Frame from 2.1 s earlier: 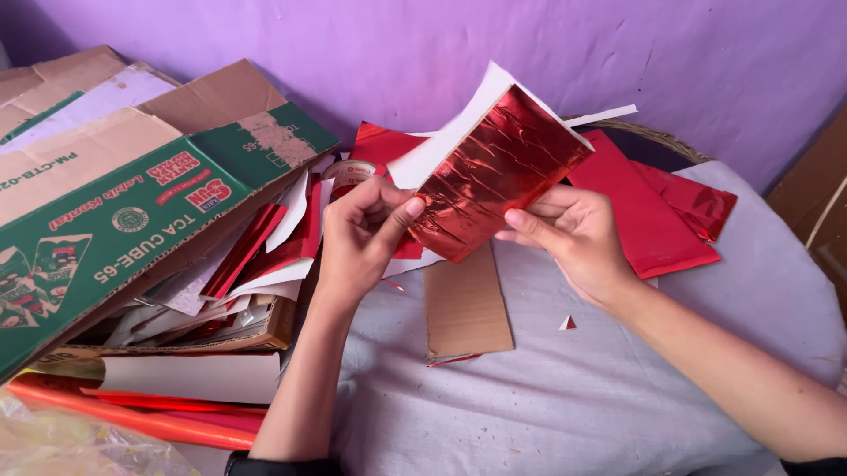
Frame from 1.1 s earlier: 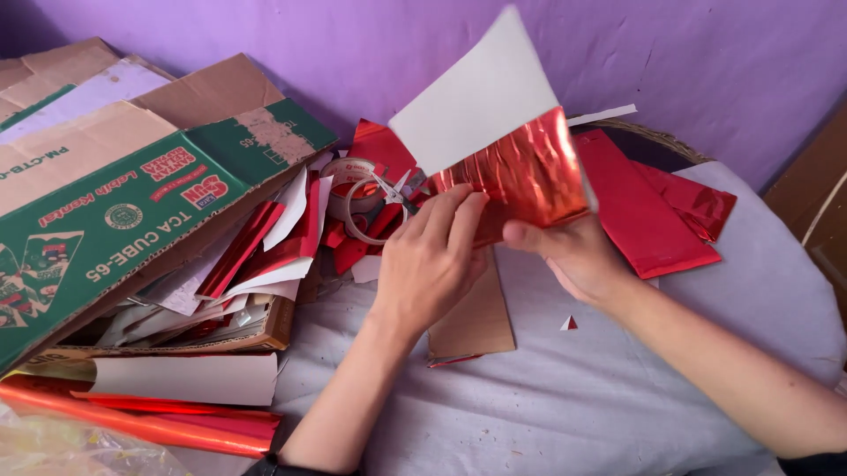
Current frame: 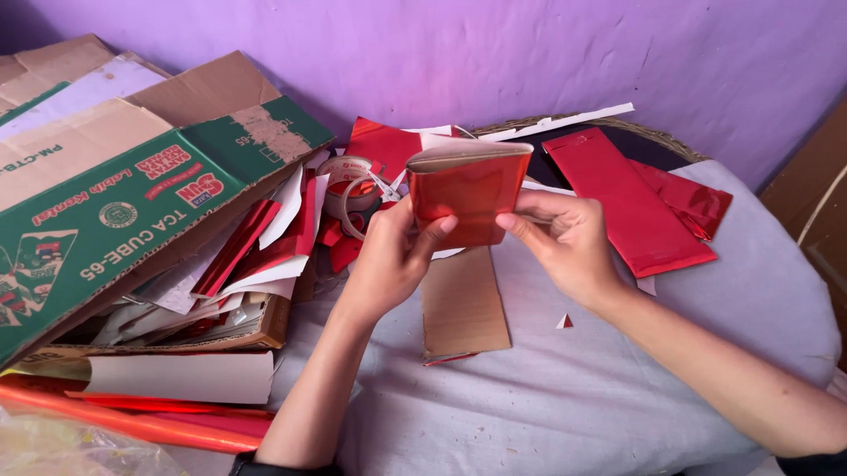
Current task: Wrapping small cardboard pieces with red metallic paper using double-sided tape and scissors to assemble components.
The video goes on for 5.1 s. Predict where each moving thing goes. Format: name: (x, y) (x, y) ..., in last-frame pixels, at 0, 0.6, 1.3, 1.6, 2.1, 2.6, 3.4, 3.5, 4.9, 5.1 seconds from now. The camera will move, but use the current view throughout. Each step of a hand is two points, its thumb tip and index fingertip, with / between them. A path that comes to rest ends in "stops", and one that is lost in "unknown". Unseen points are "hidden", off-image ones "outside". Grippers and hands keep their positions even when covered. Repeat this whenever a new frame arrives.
cardboard piece wrapped in red metallic paper: (466, 196) (482, 205) (479, 205) (486, 199) (487, 208) (492, 214) (446, 203) (447, 202) (478, 259) (476, 259)
left hand: (453, 221)/(448, 225) (469, 231)/(459, 225) (449, 218)/(431, 168) (455, 217)/(420, 164) (455, 235)/(459, 210) (461, 237)/(462, 216) (445, 216)/(460, 208) (445, 212)/(456, 211) (442, 293)/(456, 289) (442, 290)/(458, 289)
right hand: (499, 219)/(496, 206) (495, 226)/(492, 218) (492, 224)/(490, 215) (499, 221)/(491, 213) (501, 229)/(495, 217) (514, 222)/(518, 208) (494, 218)/(483, 222) (493, 217)/(490, 226) (525, 291)/(531, 290) (509, 273)/(511, 279)

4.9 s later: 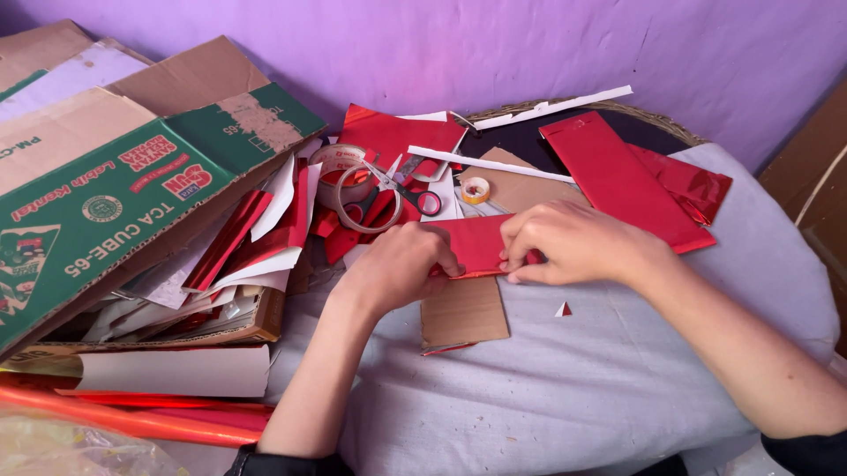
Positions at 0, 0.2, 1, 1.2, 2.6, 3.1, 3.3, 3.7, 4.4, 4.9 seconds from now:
thin roll of tape: (367, 200) (367, 200) (363, 194) (363, 193) (383, 188) (443, 211) (445, 206) (451, 193) stops
scissors with black and pink handles: (398, 186) (398, 186) (398, 186) (398, 186) (369, 152) (366, 163) stops
left hand: (437, 281)/(451, 277) (437, 278)/(454, 276) (377, 211)/(371, 202) (382, 225)/(380, 217) (326, 141)/(348, 184) (396, 172)/(420, 192) (403, 175)/(432, 187) (441, 249)/(443, 229) (446, 283)/(459, 267) (447, 284)/(458, 267)
right hand: (522, 278)/(528, 277) (505, 260)/(507, 266) (493, 260)/(480, 267) (491, 260)/(478, 267) (487, 259)/(482, 237) (490, 229)/(459, 205) (485, 232)/(474, 232) (486, 223)/(484, 223) (494, 295)/(480, 216) (484, 224)/(469, 226)

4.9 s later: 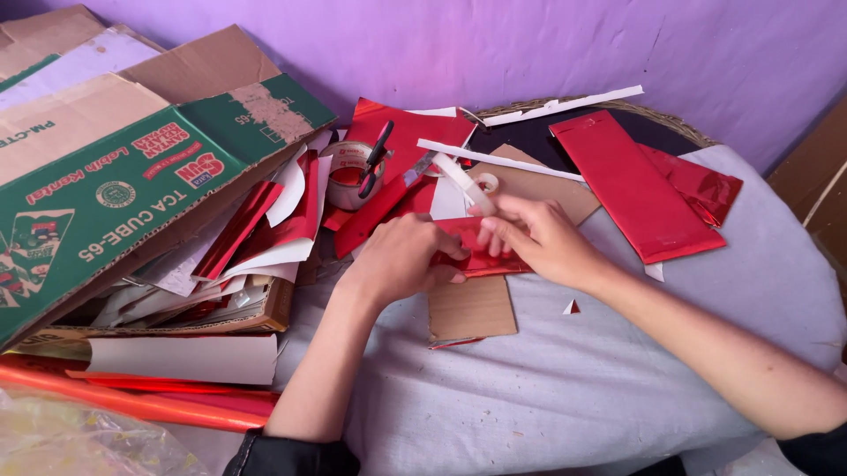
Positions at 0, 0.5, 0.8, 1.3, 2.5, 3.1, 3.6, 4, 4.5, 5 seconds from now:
thin roll of tape: (463, 184) (451, 202) (454, 202) (459, 197) (466, 192) (465, 153) (488, 187) (482, 199) (487, 205) (505, 214)
left hand: (451, 278)/(462, 262) (449, 281)/(460, 257) (438, 235)/(435, 188) (455, 224)/(452, 179) (472, 225)/(471, 194) (462, 203)/(454, 152) (473, 226)/(482, 200) (468, 230)/(476, 216) (453, 236)/(486, 207) (458, 240)/(474, 223)
right hand: (489, 219)/(474, 221) (470, 239)/(485, 261) (471, 239)/(487, 259) (470, 238)/(486, 261) (475, 237)/(487, 258) (498, 227)/(490, 177) (531, 210)/(531, 185) (542, 211)/(519, 197) (532, 210)/(527, 207) (574, 166)/(554, 196)

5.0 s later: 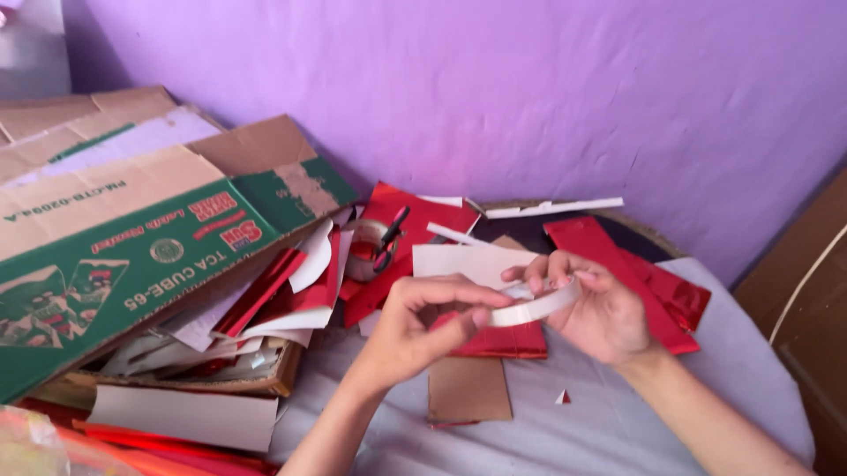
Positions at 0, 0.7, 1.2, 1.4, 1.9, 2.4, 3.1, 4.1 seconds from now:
thin roll of tape: (527, 300) (518, 297) (509, 312) (516, 318) (530, 326) (524, 330) (527, 336) (522, 339)
left hand: (486, 319)/(501, 306) (487, 329)/(513, 298) (494, 316)/(503, 304) (500, 320)/(507, 309) (499, 326)/(507, 315) (505, 353)/(514, 332) (498, 359)/(518, 334) (511, 373)/(506, 350)
right hand: (586, 266)/(568, 289) (546, 310)/(540, 305) (526, 327)/(516, 330) (524, 341)/(542, 339) (544, 352)/(588, 344) (552, 352)/(585, 352) (551, 351)/(586, 363) (535, 363)/(568, 379)

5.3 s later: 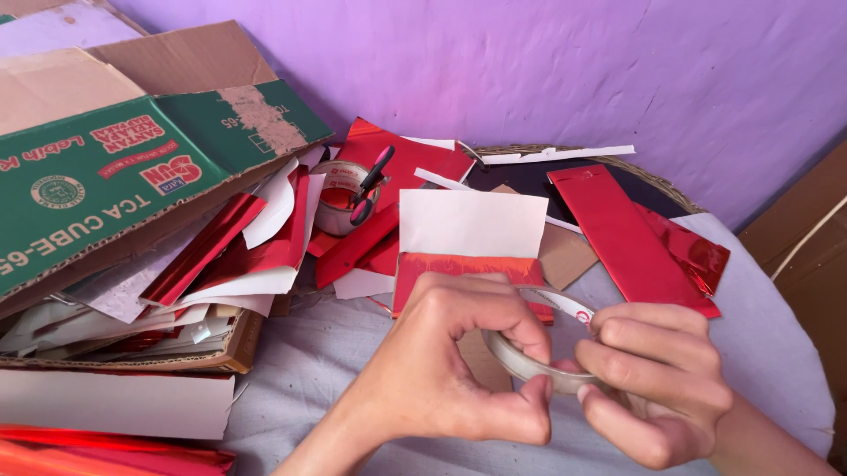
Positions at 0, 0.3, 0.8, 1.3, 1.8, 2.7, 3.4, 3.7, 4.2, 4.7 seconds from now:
thin roll of tape: (553, 340) (555, 340) (552, 338) (556, 336) (560, 338) (531, 254) (501, 265) (501, 274) (505, 275) (513, 292)
left hand: (537, 400)/(532, 370) (547, 394)/(533, 366) (547, 387)/(535, 362) (551, 390)/(543, 349) (513, 369)/(542, 352) (541, 326)/(528, 290) (535, 326)/(524, 308) (533, 330)/(526, 308) (538, 322)/(522, 298) (540, 321)/(519, 277)
right hand: (553, 364)/(591, 400) (558, 359)/(600, 399) (557, 357)/(598, 392) (566, 353)/(597, 375) (565, 352)/(602, 378) (566, 298)/(577, 256) (549, 293)/(553, 286) (553, 277)/(552, 280) (553, 283)/(553, 290) (553, 275)/(562, 296)

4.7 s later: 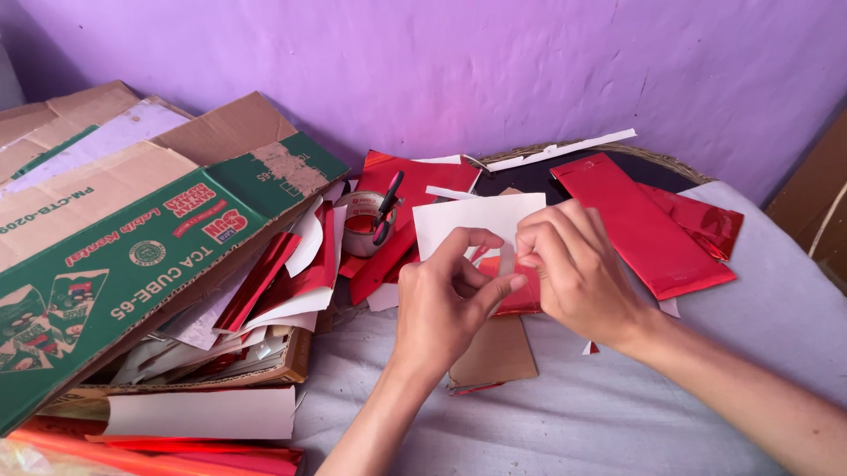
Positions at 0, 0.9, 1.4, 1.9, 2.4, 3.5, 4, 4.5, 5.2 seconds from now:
thin roll of tape: (490, 264) (508, 265) (524, 241) (494, 247) (562, 314) (486, 320) (526, 308) (486, 339) (482, 304)
left hand: (518, 285)/(495, 252) (531, 300)/(519, 292) (531, 286)/(522, 272) (510, 269)/(496, 269) (541, 302)/(515, 258) (489, 240)/(488, 250) (484, 257)/(484, 255) (474, 252)/(469, 251) (475, 258)/(469, 255)
right hand: (514, 244)/(528, 261) (547, 240)/(529, 202) (546, 233)/(544, 216) (549, 233)/(548, 239) (548, 259)/(546, 252) (495, 298)/(497, 269) (497, 299)/(481, 294) (512, 322)/(509, 300) (484, 349)/(512, 280)

